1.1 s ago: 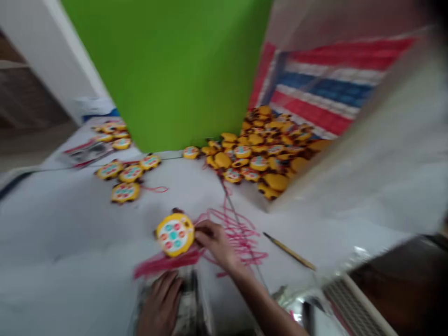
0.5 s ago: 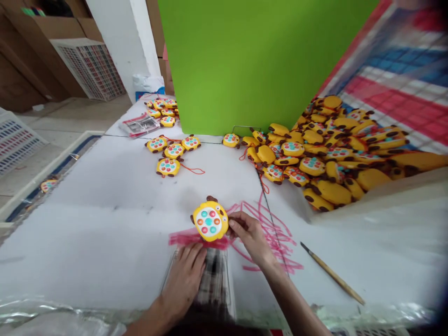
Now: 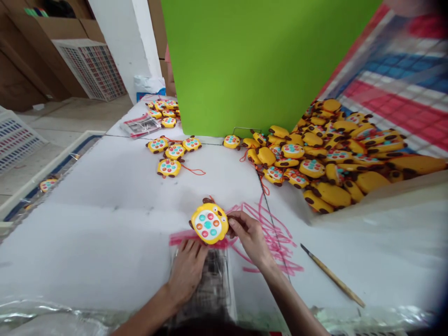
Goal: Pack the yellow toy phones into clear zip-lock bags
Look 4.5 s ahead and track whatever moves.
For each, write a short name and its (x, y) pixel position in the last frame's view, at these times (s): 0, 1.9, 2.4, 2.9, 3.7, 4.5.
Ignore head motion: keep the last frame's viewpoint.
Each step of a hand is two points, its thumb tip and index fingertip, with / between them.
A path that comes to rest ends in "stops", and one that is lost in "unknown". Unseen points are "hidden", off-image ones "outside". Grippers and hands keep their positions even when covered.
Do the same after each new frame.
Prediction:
yellow toy phone: (209, 223) hidden (215, 282) (209, 290) (210, 294) (210, 288)
clear plastic bag: (204, 278) hidden (217, 277) (208, 285) (205, 287) (206, 280)

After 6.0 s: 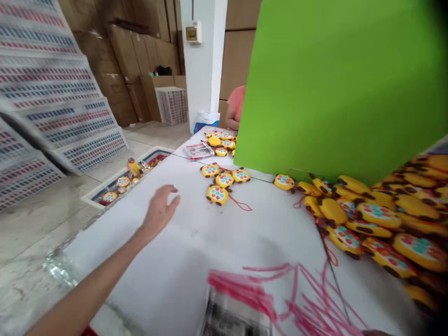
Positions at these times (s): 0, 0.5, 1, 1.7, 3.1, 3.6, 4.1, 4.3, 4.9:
yellow toy phone: (217, 195) (222, 197) (237, 235) (262, 279) outside (243, 294) (253, 306) (251, 310) outside
clear plastic bag: (237, 312) (237, 312) (237, 312) (237, 312) (239, 326) outside outside outside outside
left hand: (175, 195)/(175, 190) (220, 190)/(216, 192) (238, 235)/(231, 222) (240, 314)/(242, 311) (243, 322)/(253, 320) (246, 335)/outside (233, 304)/(235, 303) (227, 287)/(227, 293) (235, 285)/(237, 294)

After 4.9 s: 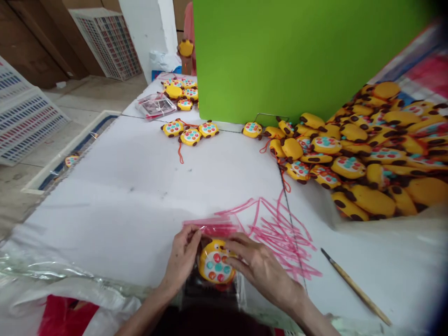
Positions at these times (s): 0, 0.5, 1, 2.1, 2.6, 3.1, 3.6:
yellow toy phone: (217, 263) (217, 267) (215, 291) (220, 279) (219, 278) (221, 280) (220, 282)
clear plastic bag: (214, 270) (213, 272) (211, 284) (217, 271) (216, 271) (218, 273) (218, 276)
left hand: (202, 229)/(206, 235) (205, 233)/(206, 239) (201, 235)/(203, 241) (202, 243)/(203, 247) (201, 246)/(201, 249) (202, 247)/(202, 250) (194, 248)/(194, 255)
right hand: (228, 256)/(221, 250) (226, 264)/(226, 267) (223, 256)/(221, 262) (306, 259)/(304, 263) (295, 234)/(296, 214) (237, 245)/(236, 244) (245, 251)/(239, 256)

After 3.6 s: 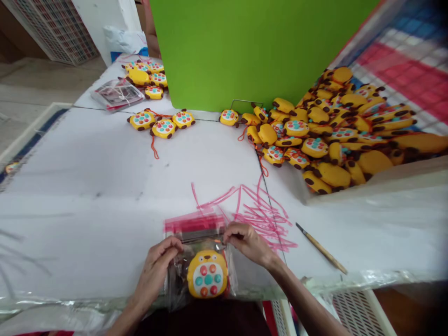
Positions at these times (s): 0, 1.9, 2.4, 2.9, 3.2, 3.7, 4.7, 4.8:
yellow toy phone: (164, 128) (176, 139) (205, 192) (208, 209) (210, 223) (207, 228) (208, 260) (207, 273)
left hand: (178, 247)/(179, 253) (170, 140)/(168, 147) (199, 184)/(197, 195) unknown

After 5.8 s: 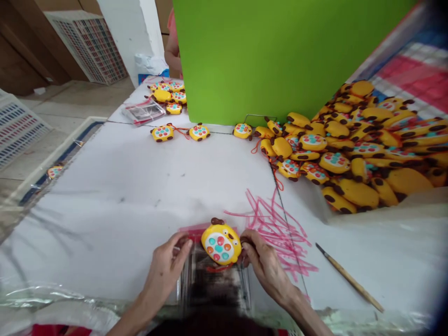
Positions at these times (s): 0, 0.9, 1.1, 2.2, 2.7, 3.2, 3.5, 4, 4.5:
yellow toy phone: (221, 244) (218, 268) (219, 270) (218, 295) (220, 294) (217, 285) stops
clear plastic bag: (214, 275) (213, 277) (215, 278) (212, 289) (214, 290) (214, 278) stops
left hand: (193, 243)/(196, 240) (203, 236)/(203, 245) (204, 237)/(204, 245) (200, 248)/(210, 246) (206, 249)/(212, 254) (197, 248)/(198, 250) stops
right hand: (244, 243)/(239, 241) (227, 267)/(223, 260) (228, 276)/(228, 276) (204, 248)/(201, 248) (208, 243)/(207, 249) (301, 250)/(299, 242) (271, 245)/(263, 234) (246, 239)/(242, 235) (238, 249)/(237, 251)

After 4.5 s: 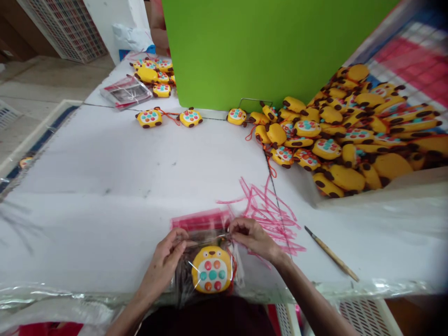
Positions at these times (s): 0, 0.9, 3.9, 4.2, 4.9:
yellow toy phone: (212, 270) (196, 277) hidden hidden hidden
yellow toy phone: (190, 118) (190, 118) hidden hidden (215, 228)
clear plastic bag: (208, 267) (194, 276) hidden hidden hidden
left hand: (188, 240)/(189, 241) (171, 255)/(161, 264) unknown
right hand: (231, 236)/(230, 238) (227, 240)/(224, 247) unknown

